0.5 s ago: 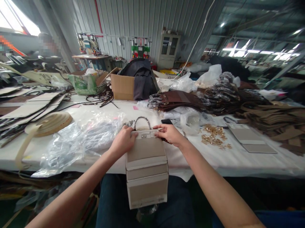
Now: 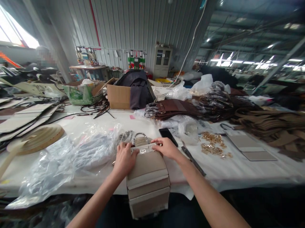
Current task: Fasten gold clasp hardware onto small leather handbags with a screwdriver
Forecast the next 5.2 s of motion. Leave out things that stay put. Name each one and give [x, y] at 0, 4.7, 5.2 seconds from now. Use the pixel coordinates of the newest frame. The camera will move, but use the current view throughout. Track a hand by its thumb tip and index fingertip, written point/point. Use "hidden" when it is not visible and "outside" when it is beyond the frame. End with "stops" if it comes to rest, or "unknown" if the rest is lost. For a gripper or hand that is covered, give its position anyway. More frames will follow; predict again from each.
right hand: [152, 148]/[150, 143] [186, 131]/[188, 129] [191, 133]/[188, 134]

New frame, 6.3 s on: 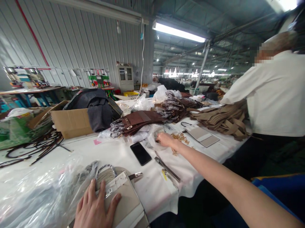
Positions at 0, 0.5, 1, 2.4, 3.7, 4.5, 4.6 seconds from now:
beige leather handbag: [123, 203] [123, 199] [123, 199] outside outside stops
gold clasp plate: hidden hidden hidden [118, 201] hidden [79, 216] [80, 216]
left hand: [113, 198]/[105, 183] [113, 203]/[112, 185] [114, 199]/[107, 185] [86, 207]/[93, 194] [86, 210]/[87, 205] [86, 214]/[87, 204] [85, 215]/[87, 205]
right hand: [159, 142]/[158, 142] [162, 142]/[161, 142] [159, 142]/[160, 142] [122, 202]/[116, 206] [88, 217]/[87, 215] [81, 216]/[83, 213] [81, 217]/[82, 217]

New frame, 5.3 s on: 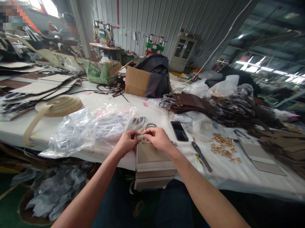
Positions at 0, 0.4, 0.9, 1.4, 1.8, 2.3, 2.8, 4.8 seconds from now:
beige leather handbag: [154, 161] [153, 162] [153, 164] [152, 164] [153, 165] [148, 152] [156, 156] [161, 157]
left hand: [143, 139]/[141, 136] [142, 139]/[141, 136] [142, 138]/[141, 136] [141, 139]/[141, 136] [141, 138]/[140, 135] [142, 140]/[139, 135] [141, 140]/[140, 136] [157, 145]/[159, 137]
right hand: [143, 136]/[142, 136] [143, 138]/[141, 138] [142, 137]/[141, 138] [143, 142]/[139, 136] [143, 141]/[138, 139] [145, 140]/[139, 138] [158, 157]/[152, 150] [179, 144]/[179, 135]

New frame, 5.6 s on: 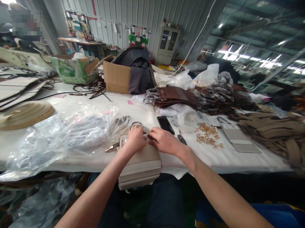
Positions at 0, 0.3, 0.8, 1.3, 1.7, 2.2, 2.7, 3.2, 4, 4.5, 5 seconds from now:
dark metal hand tool: [182, 139] [182, 139] [182, 139] [182, 139] [182, 139] [182, 139] [189, 140] [193, 142] [151, 135] [151, 134] [153, 131]
right hand: [150, 141]/[150, 141] [152, 140]/[149, 141] [151, 139]/[149, 141] [151, 138]/[149, 135] [150, 138]/[147, 136] [157, 136]/[154, 133] [185, 138]/[187, 138] [184, 129]/[186, 124] [149, 122]/[153, 135] [150, 110]/[158, 125] [153, 109]/[158, 124]

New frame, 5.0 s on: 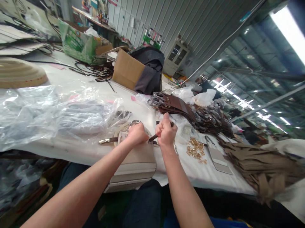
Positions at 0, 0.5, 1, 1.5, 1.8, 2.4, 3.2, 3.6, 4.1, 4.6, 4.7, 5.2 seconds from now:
dark metal hand tool: [160, 133] [158, 129] [155, 128] [158, 132] [156, 133] [161, 132] [140, 130] [129, 129] [129, 130] [130, 130] [129, 129] [126, 131]
left hand: [144, 139]/[142, 131] [142, 138]/[141, 131] [142, 139]/[141, 131] [142, 139]/[142, 132] [144, 137]/[142, 131] [119, 130]/[119, 126] [122, 138]/[126, 133] [119, 139]/[125, 135] stops
right hand: [163, 111]/[163, 127] [158, 108]/[159, 123] [151, 109]/[153, 124] [158, 114]/[157, 130] [155, 117]/[154, 133] [157, 117]/[155, 132] [142, 111]/[140, 130] [129, 111]/[132, 129] [130, 110]/[132, 128] [130, 106]/[135, 119] [126, 107]/[131, 116] [127, 108]/[130, 125]

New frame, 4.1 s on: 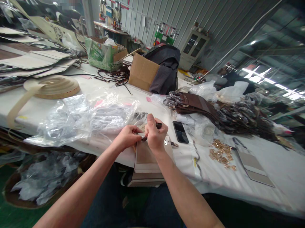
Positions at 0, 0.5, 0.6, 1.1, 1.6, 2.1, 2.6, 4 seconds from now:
beige leather handbag: [149, 160] [149, 161] [151, 160] [149, 161] [150, 160] [148, 162] [147, 161] [156, 158]
dark metal hand tool: [152, 132] [150, 131] [149, 130] [149, 133] [149, 125] [148, 131] [146, 131] [204, 158]
right hand: [151, 113]/[152, 130] [150, 108]/[154, 121] [145, 109]/[150, 117] [149, 111]/[150, 127] [149, 101]/[154, 114] [147, 112]/[148, 128] [145, 112]/[147, 129] [180, 141]/[179, 138]

